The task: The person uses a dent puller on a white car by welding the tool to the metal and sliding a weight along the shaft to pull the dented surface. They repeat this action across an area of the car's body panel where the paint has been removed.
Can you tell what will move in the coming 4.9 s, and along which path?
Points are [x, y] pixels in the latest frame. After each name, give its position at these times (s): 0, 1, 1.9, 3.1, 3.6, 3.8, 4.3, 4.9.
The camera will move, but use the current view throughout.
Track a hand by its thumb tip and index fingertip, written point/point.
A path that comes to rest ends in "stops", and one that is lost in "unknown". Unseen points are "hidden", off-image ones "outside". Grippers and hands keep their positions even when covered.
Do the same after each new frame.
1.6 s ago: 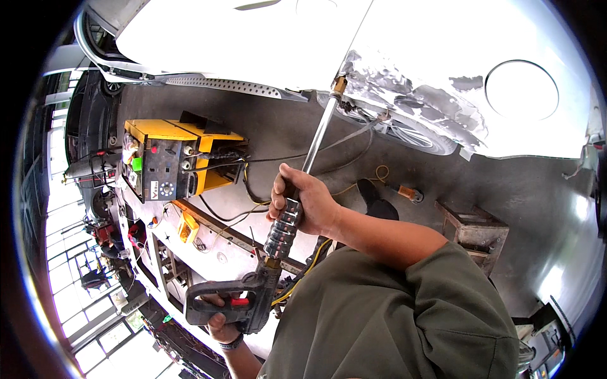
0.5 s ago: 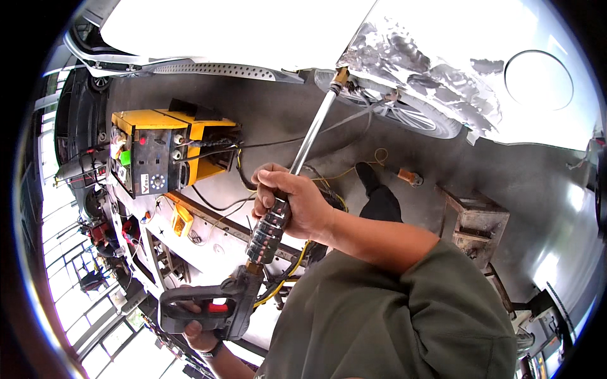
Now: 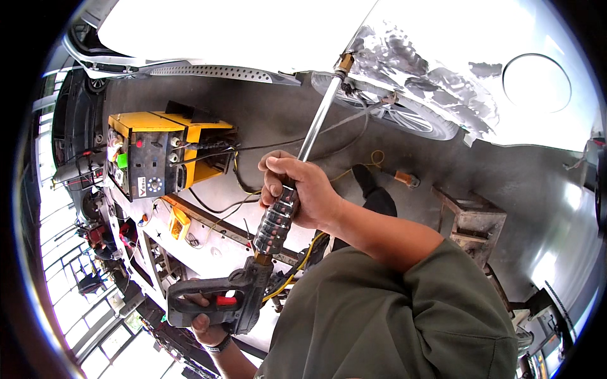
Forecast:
slide hammer dent puller with black grip: [283, 204] [289, 197] [297, 202] [291, 200] [281, 210] [285, 201] [286, 200] [281, 206]
left hand: [203, 318]/[199, 300] [210, 323]/[206, 301] [232, 321]/[227, 303] [221, 324]/[212, 301] [208, 329]/[201, 310] [211, 323]/[204, 302] [209, 326]/[202, 304] [203, 338]/[193, 313]
right hand: [273, 158]/[263, 167] [318, 79]/[299, 83] [284, 163]/[276, 172] [314, 93]/[296, 97] [270, 173]/[263, 176] [276, 161]/[269, 165] [279, 157]/[266, 157] [281, 149]/[259, 155]

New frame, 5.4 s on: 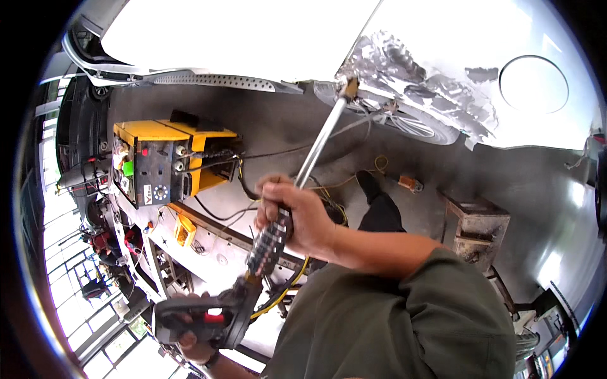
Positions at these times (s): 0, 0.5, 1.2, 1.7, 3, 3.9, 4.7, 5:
slide hammer dent puller with black grip: [278, 223] [286, 208] [286, 207] [278, 209] [287, 206] [279, 213] stops
left hand: [196, 338]/[189, 319] [208, 330]/[199, 309] [216, 331]/[204, 307] [201, 329]/[191, 305] [211, 328]/[203, 308] [197, 333]/[187, 311] [203, 334]/[192, 312] [202, 335]/[190, 309]
right hand: [272, 185]/[261, 185] [277, 168]/[265, 169] [304, 117]/[286, 115] [276, 152]/[262, 155] [279, 170]/[268, 169] [270, 172]/[262, 174] [282, 146]/[267, 142] [300, 114]/[288, 112]

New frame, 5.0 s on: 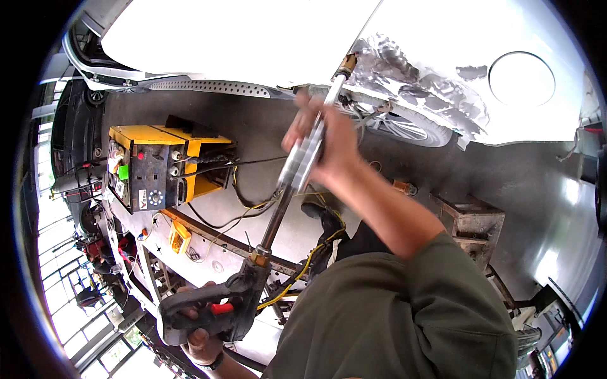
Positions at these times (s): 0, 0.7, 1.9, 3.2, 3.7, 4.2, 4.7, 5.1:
slide hammer dent puller with black grip: [283, 205] [289, 207] [280, 228] [285, 202] [273, 224] [286, 204] stops
left hand: [202, 336]/[190, 309] [215, 321]/[207, 304] [205, 328]/[197, 307] [211, 321]/[202, 296] [196, 340]/[183, 313] [207, 323]/[198, 301] [204, 324]/[195, 303] [204, 327]/[194, 306]
right hand: [303, 111]/[290, 110] [278, 172]/[272, 174] [267, 199]/[259, 198] [295, 127]/[278, 129] [259, 192]/[251, 196] [277, 166]/[269, 169] [275, 164]/[265, 169] [276, 161]/[263, 163]

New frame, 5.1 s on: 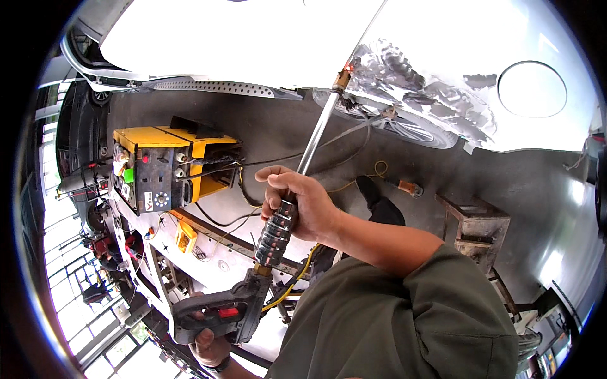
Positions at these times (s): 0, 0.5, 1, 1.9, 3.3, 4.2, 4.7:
slide hammer dent puller with black grip: [282, 216] [273, 229] [281, 218] [285, 215] [299, 208] [312, 196] [314, 199]
left hand: [208, 334]/[199, 314] [197, 332]/[186, 310] [206, 330]/[196, 308] [217, 340]/[202, 317] [227, 296]/[232, 285] [258, 294]/[252, 294] [256, 301]/[255, 296]
right hand: [274, 176]/[261, 177] [269, 189]/[259, 189] [272, 180]/[265, 183] [298, 125]/[279, 124] [290, 172]/[282, 185] [305, 141]/[297, 151] [309, 157]/[300, 164]

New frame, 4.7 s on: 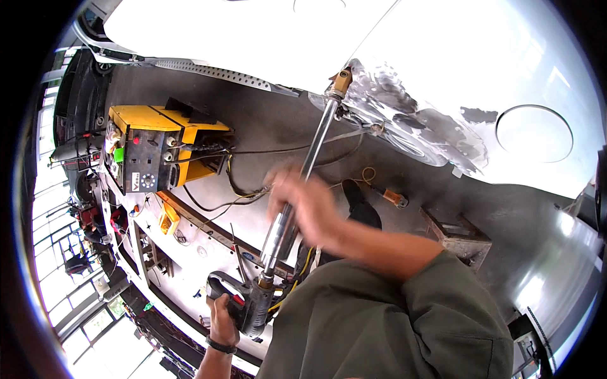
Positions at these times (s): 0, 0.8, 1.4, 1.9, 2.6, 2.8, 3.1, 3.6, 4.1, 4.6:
left hand: [225, 295]/[226, 290] [232, 289]/[230, 284] [233, 287]/[246, 287] [231, 285]/[238, 286] [229, 279]/[242, 280] [231, 275]/[246, 277] [231, 276]/[245, 279] [231, 275]/[251, 278] [227, 285]/[246, 284] [231, 279]/[248, 283]
right hand: [283, 172]/[274, 177] [262, 205]/[255, 207] [277, 178]/[264, 172] [270, 203]/[260, 197] [262, 210]/[255, 211] [264, 201]/[257, 202] [261, 200]/[254, 202] [277, 168]/[265, 164] [263, 210]/[256, 207] [259, 203]/[253, 201]

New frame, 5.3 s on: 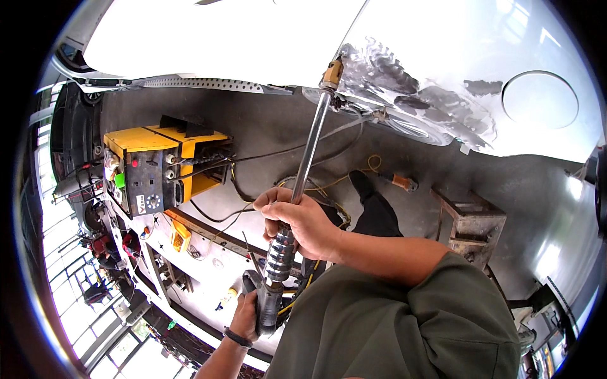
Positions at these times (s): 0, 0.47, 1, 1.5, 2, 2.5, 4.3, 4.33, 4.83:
slide hammer dent puller with black grip: [294, 205] [298, 206] [291, 223] [294, 213] [297, 210] [295, 212] [309, 203] [310, 203] [311, 196]
left hand: [257, 291]/[272, 292] [257, 300]/[270, 298] [244, 312]/[254, 313] [257, 306]/[270, 305] [262, 313]/[277, 314] [259, 325]/[272, 325] [275, 288]/[293, 295] stops
right hand: [265, 209]/[259, 207] [290, 146]/[268, 146] [259, 235]/[251, 237] [264, 213]/[255, 218] [267, 215]/[257, 217] [298, 125]/[270, 128] [292, 206]/[297, 192] [292, 205]/[297, 191] [292, 196]/[295, 184]

